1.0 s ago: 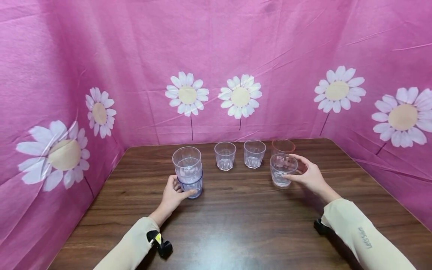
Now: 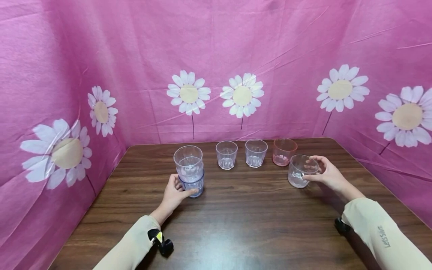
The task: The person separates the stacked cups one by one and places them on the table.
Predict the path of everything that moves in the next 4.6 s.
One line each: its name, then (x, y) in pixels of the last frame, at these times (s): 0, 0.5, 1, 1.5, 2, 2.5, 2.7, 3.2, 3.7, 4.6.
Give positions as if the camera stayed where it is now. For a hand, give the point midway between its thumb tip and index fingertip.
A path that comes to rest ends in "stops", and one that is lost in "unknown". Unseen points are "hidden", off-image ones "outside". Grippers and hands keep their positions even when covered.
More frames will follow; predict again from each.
right hand: (314, 169) (313, 168) (304, 155) (278, 153) (250, 155) (225, 158) (217, 158) (200, 158) (195, 160) (199, 151)

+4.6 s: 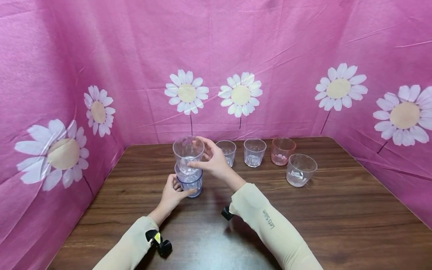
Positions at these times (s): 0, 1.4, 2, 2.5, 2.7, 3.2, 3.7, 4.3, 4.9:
clear plastic cup with white print: (189, 154) (228, 153) (244, 161) (255, 168) (258, 171) (262, 173) stops
right hand: (197, 151) (237, 150) (253, 158) (264, 165) (267, 168) (272, 169) (272, 169) (277, 159) (262, 150)

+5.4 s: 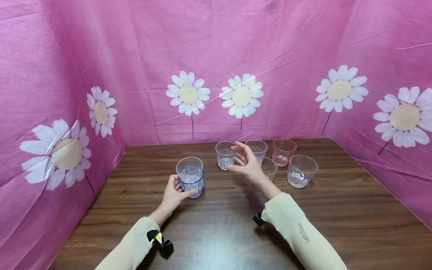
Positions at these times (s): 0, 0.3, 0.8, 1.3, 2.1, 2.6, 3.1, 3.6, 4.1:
clear faceted plastic cup: (190, 173) (190, 173) (190, 173) (190, 173) (190, 170) (192, 164) (196, 160) (208, 159) (219, 164)
right hand: (236, 156) (221, 161) (201, 168) (195, 169) (195, 166) (197, 161) (203, 156) (215, 156) (226, 160)

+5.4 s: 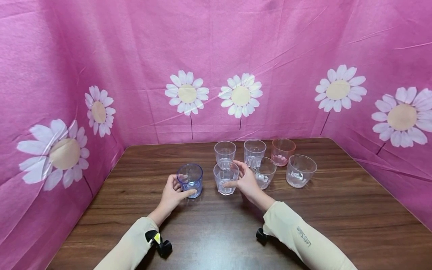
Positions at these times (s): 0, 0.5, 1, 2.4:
blue translucent plastic cup: (190, 181) (190, 181) (190, 182) (197, 157)
left hand: (192, 187) (192, 187) (192, 186) (199, 161)
right hand: (233, 175) (234, 175) (237, 174) (268, 219)

